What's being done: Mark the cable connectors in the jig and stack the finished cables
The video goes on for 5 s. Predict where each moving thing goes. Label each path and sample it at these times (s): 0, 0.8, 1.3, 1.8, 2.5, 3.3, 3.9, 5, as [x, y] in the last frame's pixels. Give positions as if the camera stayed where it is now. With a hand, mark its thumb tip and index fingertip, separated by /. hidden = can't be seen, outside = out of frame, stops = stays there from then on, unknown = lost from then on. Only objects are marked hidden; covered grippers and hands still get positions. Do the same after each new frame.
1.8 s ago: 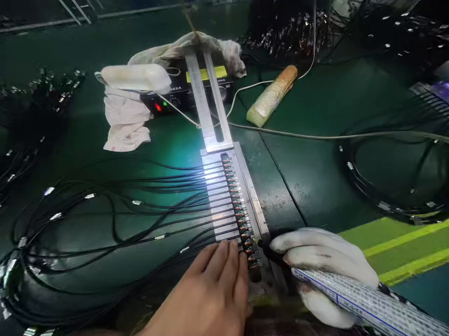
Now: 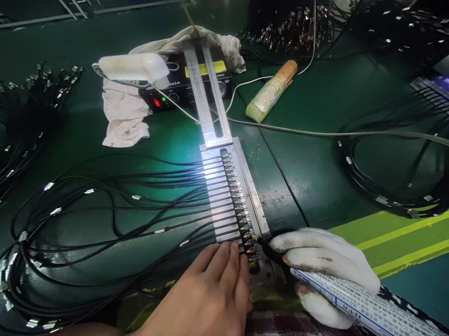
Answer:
pen-shaped dispenser with printed white wrap: [349, 297] [351, 301] [349, 299] [348, 296] [358, 317] [357, 315] [360, 317] [354, 309]
left hand: [247, 302]/[250, 262] [246, 297]/[251, 261] [246, 297]/[251, 262] [251, 294]/[252, 262] [249, 311]/[252, 272] stops
right hand: [300, 281]/[288, 267] [308, 283]/[291, 273] [306, 281]/[292, 272] [301, 277]/[289, 266] [311, 293]/[296, 285] [310, 294]/[295, 284] [313, 294]/[296, 286] [309, 289]/[294, 279]

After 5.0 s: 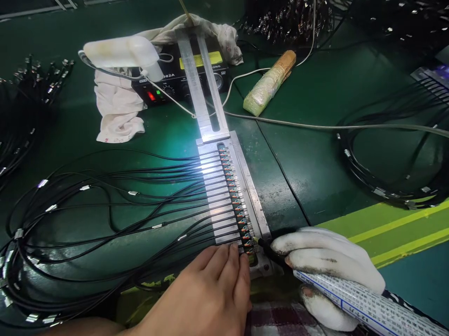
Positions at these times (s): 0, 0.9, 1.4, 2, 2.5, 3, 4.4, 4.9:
pen-shaped dispenser with printed white wrap: [350, 298] [357, 323] [359, 322] [359, 323] [357, 318] [367, 327] [368, 335] [368, 335]
left hand: [246, 292]/[252, 264] [251, 303]/[253, 270] [250, 303]/[253, 273] [247, 300]/[252, 272] [246, 293]/[253, 269] [247, 304]/[254, 276] unknown
right hand: [306, 280]/[291, 270] [308, 300]/[295, 291] [307, 298]/[296, 289] [308, 305]/[296, 291] [307, 296]/[295, 288] [314, 302]/[304, 291] [329, 331]/[305, 305] [331, 333]/[305, 305]

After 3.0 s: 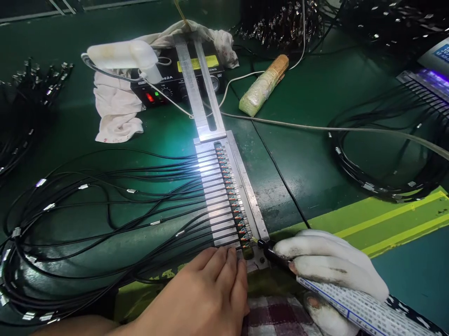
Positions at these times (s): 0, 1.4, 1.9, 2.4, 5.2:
right hand: [304, 286]/[295, 277] [317, 310]/[296, 291] [318, 311]/[296, 290] [318, 307]/[296, 287] unknown

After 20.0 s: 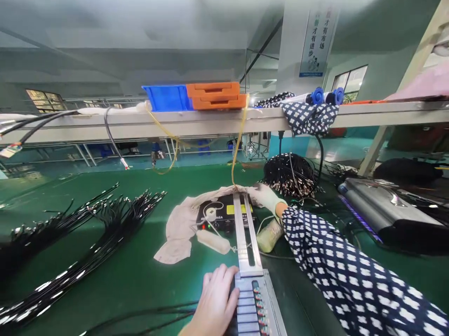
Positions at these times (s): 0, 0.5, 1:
bundle of black cables with white labels: [158, 319] outside outside
left hand: [236, 289]/[240, 274] outside/[180, 325] outside
right hand: [245, 189]/[246, 190] [267, 291]/[264, 288] [269, 287]/[263, 277]

